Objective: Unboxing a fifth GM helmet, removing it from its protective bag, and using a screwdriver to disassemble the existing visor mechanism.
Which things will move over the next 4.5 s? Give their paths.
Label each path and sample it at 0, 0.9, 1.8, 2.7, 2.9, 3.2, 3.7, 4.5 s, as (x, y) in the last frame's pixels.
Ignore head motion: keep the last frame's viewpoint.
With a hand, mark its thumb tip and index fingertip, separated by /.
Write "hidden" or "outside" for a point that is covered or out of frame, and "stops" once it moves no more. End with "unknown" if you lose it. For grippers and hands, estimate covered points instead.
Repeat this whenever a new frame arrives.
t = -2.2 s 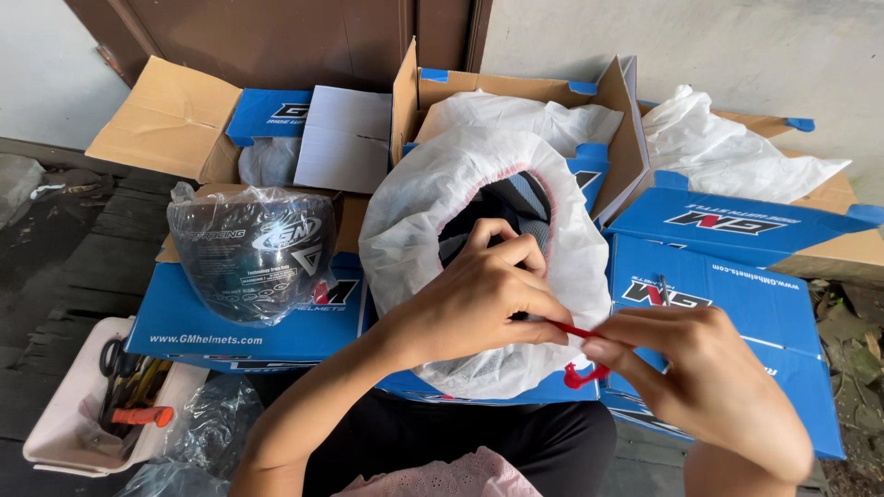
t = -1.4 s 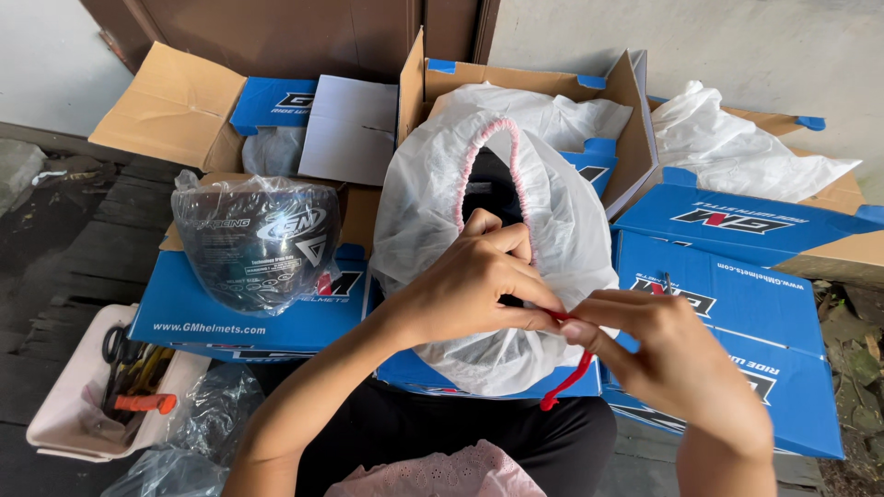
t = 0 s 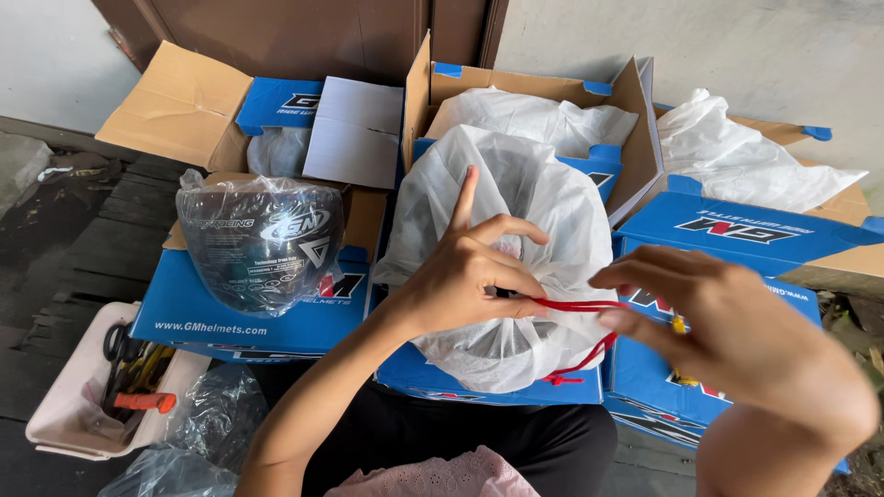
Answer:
helmet in white bag with red drawstring: (495, 258) (498, 260) (504, 263) (511, 267) (512, 270) (510, 273) (503, 287) (507, 268)
left hand: (552, 316)/(544, 308) (562, 312)/(564, 288) (570, 282)/(576, 264) (544, 295)/(583, 296) (558, 326)/(583, 314) (586, 325)/(565, 319) (573, 202)/(564, 200) (471, 348)/(481, 271)
right hand: (607, 327)/(591, 301) (616, 308)/(623, 339) (602, 201)/(597, 224) (581, 311)/(592, 313) (578, 321)/(583, 320) (577, 321)/(601, 267) (552, 301)/(525, 305) (540, 265)/(534, 287)

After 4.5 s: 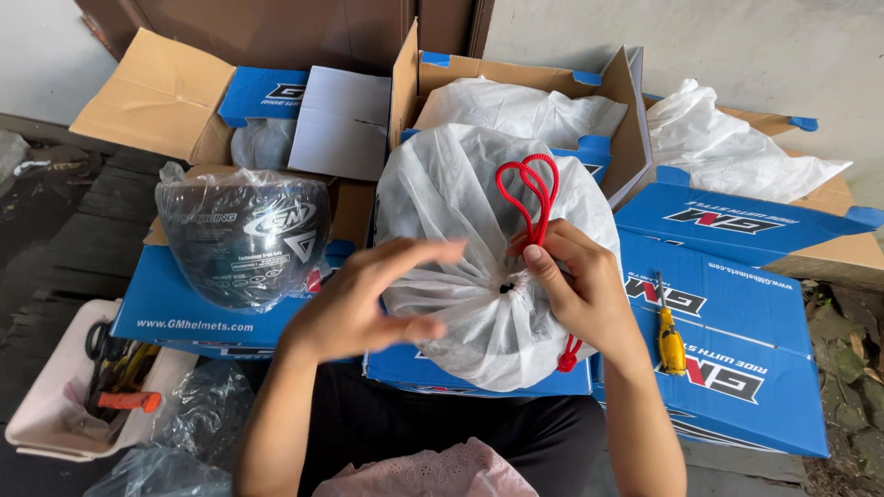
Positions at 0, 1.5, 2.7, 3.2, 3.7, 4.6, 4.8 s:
helmet in white bag with red drawstring: (495, 257) (839, 391) (796, 344) (748, 315) (683, 275) stops
yellow-handled screwdriver: (668, 335) hidden hidden (643, 330) (590, 293) (408, 288) (408, 288)
left hand: (457, 338)/(467, 260) (779, 341)/(762, 228) (689, 325)/(687, 316) (668, 312)/(646, 302) (614, 295)/(594, 286) (294, 83)/(299, 96) (318, 103)/(305, 124)
right hand: (527, 253)/(522, 276) (812, 423)/(794, 436) outside/(853, 446) unknown

